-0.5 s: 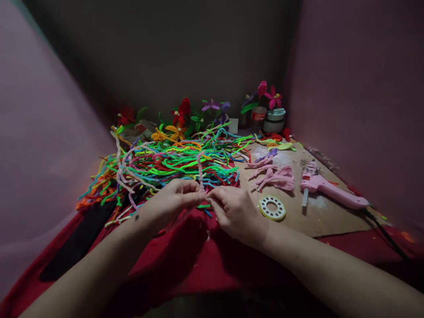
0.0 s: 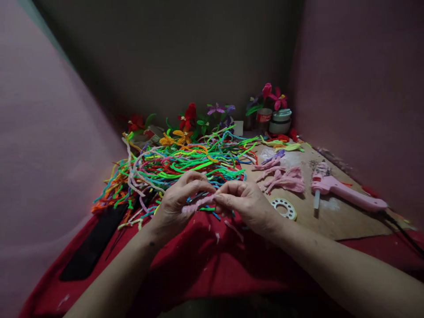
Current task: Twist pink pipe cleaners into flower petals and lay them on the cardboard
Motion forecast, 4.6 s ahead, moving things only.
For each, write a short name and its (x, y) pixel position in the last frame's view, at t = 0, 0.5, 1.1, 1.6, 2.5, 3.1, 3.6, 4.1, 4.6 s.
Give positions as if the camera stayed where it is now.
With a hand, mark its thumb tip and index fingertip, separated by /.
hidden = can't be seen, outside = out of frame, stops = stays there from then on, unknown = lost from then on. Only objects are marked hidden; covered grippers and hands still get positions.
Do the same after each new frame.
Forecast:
pink pipe cleaner: (204, 201) (210, 185) (211, 194) (217, 216) (219, 225) (226, 196) (227, 194) (224, 195) (219, 196)
left hand: (211, 202)/(215, 198) (212, 192)/(208, 200) (209, 199)/(206, 209) (213, 204)/(211, 212) (216, 202)/(213, 207) (227, 207)/(221, 218) (216, 206)/(221, 195) (216, 213)/(225, 215) (212, 209)/(216, 209)
right hand: (214, 195)/(217, 204) (213, 199)/(215, 207) (216, 196)/(208, 180) (212, 211)/(219, 222) (212, 214)/(212, 216) (221, 188)/(224, 190) (227, 183)/(231, 184) (221, 192)/(222, 194) (218, 197)/(221, 200)

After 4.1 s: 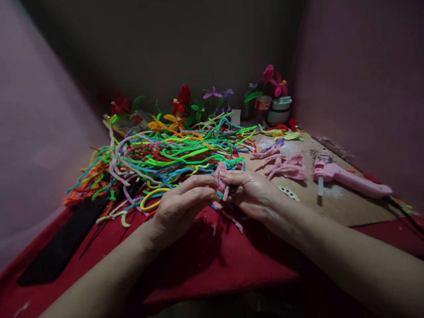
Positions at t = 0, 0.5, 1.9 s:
left hand: (212, 200)/(223, 202) (208, 196)/(213, 196) (215, 194)/(206, 176)
right hand: (218, 177)/(219, 179) (215, 182)/(219, 186) (214, 180)/(219, 190)

